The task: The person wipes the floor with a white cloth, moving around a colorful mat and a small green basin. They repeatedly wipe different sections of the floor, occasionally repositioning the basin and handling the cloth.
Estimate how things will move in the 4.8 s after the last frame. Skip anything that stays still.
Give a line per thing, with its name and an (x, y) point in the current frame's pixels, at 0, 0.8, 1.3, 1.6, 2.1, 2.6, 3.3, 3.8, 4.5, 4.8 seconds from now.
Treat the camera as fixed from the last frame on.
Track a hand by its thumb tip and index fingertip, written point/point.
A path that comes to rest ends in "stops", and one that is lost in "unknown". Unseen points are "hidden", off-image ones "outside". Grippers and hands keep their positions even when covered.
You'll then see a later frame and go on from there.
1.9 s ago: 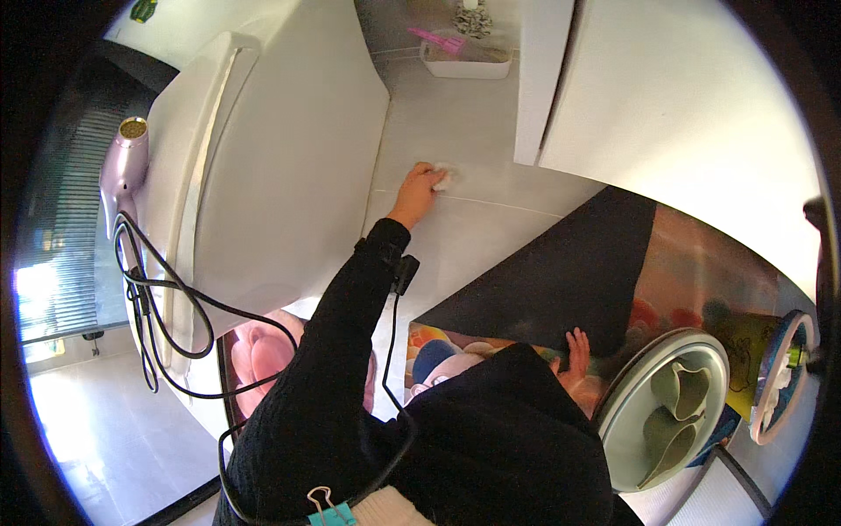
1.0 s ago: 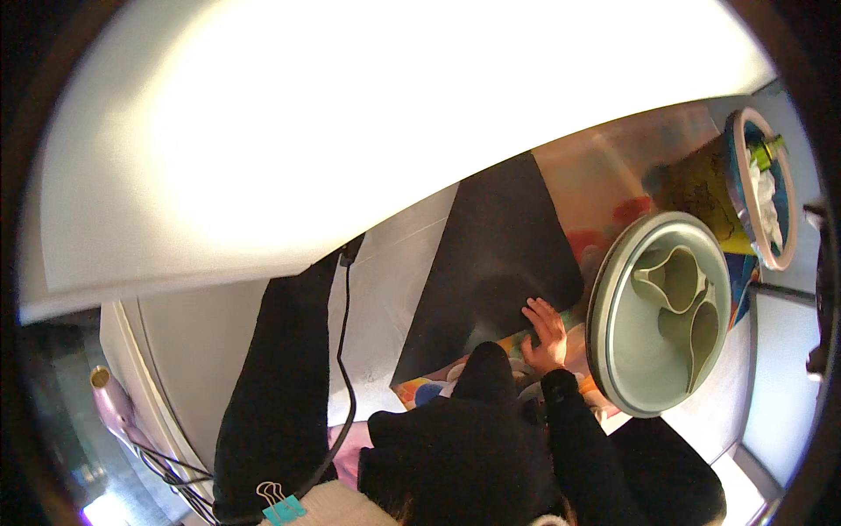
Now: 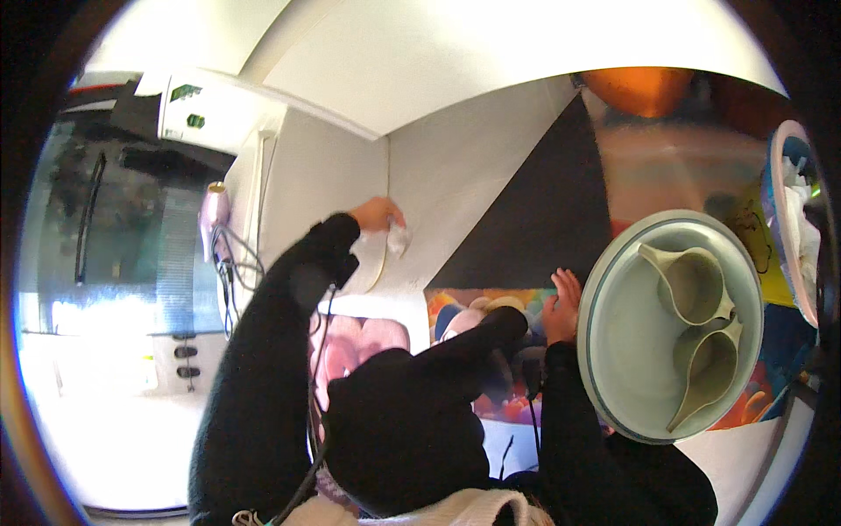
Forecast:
crumpled white cloth: (397, 238) (403, 312) (370, 304) (422, 275) (427, 261) (423, 208) (423, 186) (547, 157) (433, 265) (406, 206)
colorful mat with black backing: (585, 243) (585, 243) (578, 269) (604, 272) stops
left hand: (386, 229)/(401, 226) (396, 318)/(393, 307) (375, 310)/(370, 312) (430, 291)/(418, 282) (428, 269)/(424, 256) (423, 216)/(420, 202) (420, 192)/(420, 181) (537, 161)/(545, 150) (429, 264)/(439, 256) (400, 214)/(405, 202)
right hand: (556, 293)/(555, 275) (484, 304)/(468, 278) (542, 308)/(534, 303) (580, 315)/(575, 305) (580, 317)/(576, 309) (580, 321)/(576, 313) (573, 320)/(569, 313) (569, 324)/(566, 314) (573, 318)/(568, 312) (575, 320)/(572, 312)

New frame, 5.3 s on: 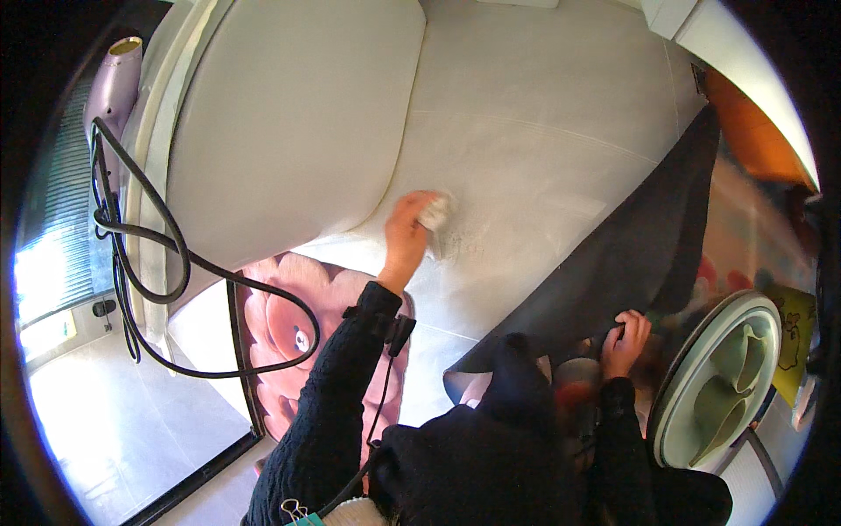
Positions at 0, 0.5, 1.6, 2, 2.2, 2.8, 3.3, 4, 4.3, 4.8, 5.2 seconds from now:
crumpled white cloth: (436, 212) (451, 230) (457, 176) (341, 248) (370, 233) (336, 246) (427, 211) (308, 246) (359, 230) (387, 220) (438, 161)
left hand: (420, 222)/(435, 198) (437, 248)/(444, 218) (452, 198)/(467, 170) (345, 261)/(341, 243) (370, 251)/(366, 234) (336, 254)/(332, 244) (428, 233)/(424, 205) (334, 241)/(332, 242) (370, 239)/(366, 232) (386, 228)/(379, 216) (431, 175)/(431, 153)

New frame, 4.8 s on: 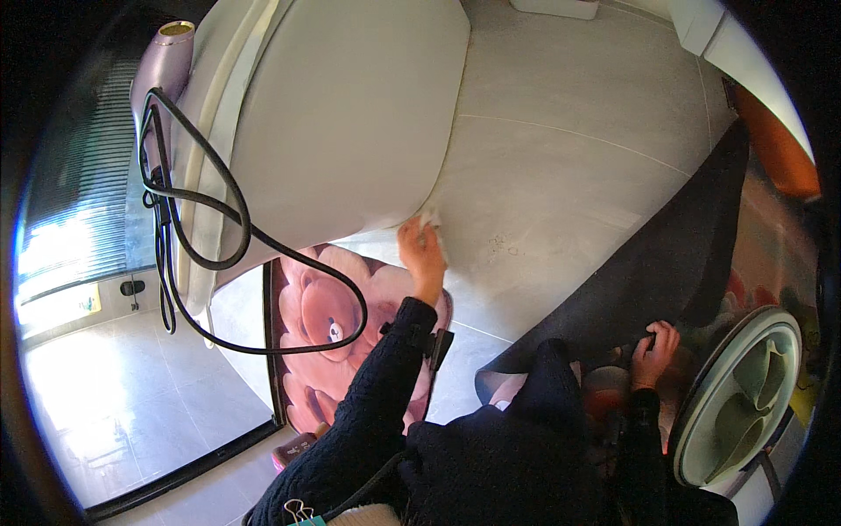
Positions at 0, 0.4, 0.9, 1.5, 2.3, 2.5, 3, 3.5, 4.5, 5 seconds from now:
crumpled white cloth: (430, 220) (481, 166) (463, 144) (511, 54) (505, 157) (543, 105) (640, 220) (520, 249) (529, 276) (519, 231)
colorful mat with black backing: (683, 296) (682, 297) (684, 301) (692, 311) (689, 298) (689, 298) (689, 303) (693, 315) (685, 303) (684, 304)
left hand: (428, 227)/(422, 216) (474, 179)/(475, 157) (458, 159)/(455, 137) (510, 60)/(514, 51) (495, 155)/(508, 152) (535, 106)/(547, 101) (629, 234)/(634, 232) (519, 249)/(508, 243) (526, 271)/(526, 274) (545, 269)/(540, 270)
right hand: (652, 336)/(652, 328) (650, 338)/(650, 331) (644, 343)/(646, 336) (646, 349)/(646, 340) (644, 343)/(647, 334) (645, 343)/(647, 333) (649, 351)/(652, 338) (657, 368)/(665, 357) (650, 343)/(652, 332) (650, 340)/(653, 331)

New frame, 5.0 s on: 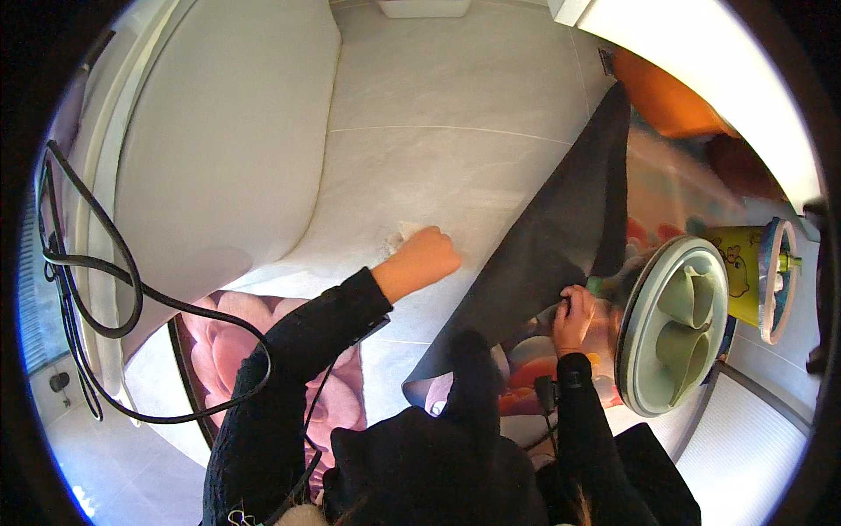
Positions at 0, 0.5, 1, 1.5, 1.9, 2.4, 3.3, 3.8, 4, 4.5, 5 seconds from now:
crumpled white cloth: (406, 234) (411, 176) (415, 267) (368, 196) (415, 256) (398, 276) (403, 285) (397, 258) (423, 276) (403, 314) (399, 314)
colorful mat with black backing: (589, 260) (589, 263) (587, 266) (577, 272) stops
left hand: (440, 265)/(435, 266) (404, 180)/(413, 168) (414, 268)/(429, 278) (359, 202)/(370, 186) (404, 252)/(420, 245) (390, 267)/(403, 271) (391, 297)/(397, 276) (390, 265)/(401, 248) (426, 298)/(429, 263) (429, 340)/(423, 329) (416, 337)/(414, 302)
right hand: (564, 302)/(564, 293) (563, 304)/(565, 298) (560, 301)/(563, 291) (502, 311)/(491, 288) (561, 303)/(554, 292) (566, 307)/(557, 289) stops

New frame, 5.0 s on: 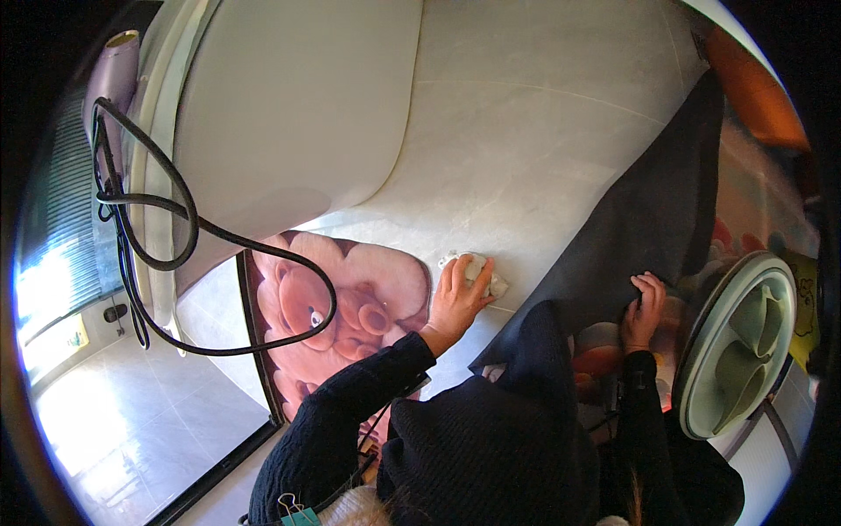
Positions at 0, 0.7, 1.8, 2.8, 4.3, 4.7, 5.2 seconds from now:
crumpled white cloth: (474, 274) (445, 224) (462, 281) (495, 216) (528, 292) (447, 414) (407, 187)
colorful mat with black backing: (660, 270) (659, 266) (658, 265) (663, 268) (669, 269) (684, 265) (680, 268)
left hand: (488, 299)/(491, 264) (442, 227)/(436, 205) (465, 304)/(475, 274) (483, 224)/(489, 193) (519, 293)/(539, 286) (445, 414)/(455, 410) (394, 195)/(403, 174)
right hand: (638, 300)/(635, 277) (638, 299)/(635, 276) (639, 300)/(635, 276) (639, 299)/(636, 277) (657, 297)/(656, 281) stops

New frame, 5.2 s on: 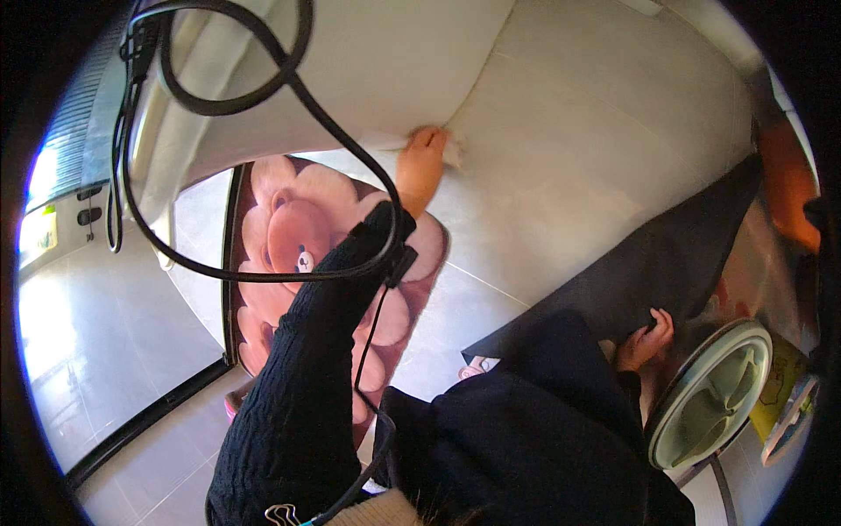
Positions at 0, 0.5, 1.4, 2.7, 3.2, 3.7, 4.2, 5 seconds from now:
crumpled white cloth: (449, 149) (443, 361) (474, 327) (468, 295) (671, 258) (801, 402) hidden (794, 420)
colorful mat with black backing: (670, 309) (667, 305) (665, 308) (690, 293) stops
left hand: (434, 152)/(450, 134) (438, 361)/(450, 352) (459, 341)/(470, 326) (467, 285)/(491, 294) (677, 243)/(694, 240) unknown
right hand: (649, 328)/(655, 309) (645, 326)/(653, 307) (642, 324)/(647, 307) (692, 353)/(701, 356) (739, 504)/(744, 497) (623, 477)/(639, 470) (649, 438)/(662, 434) (754, 458)/(759, 447)

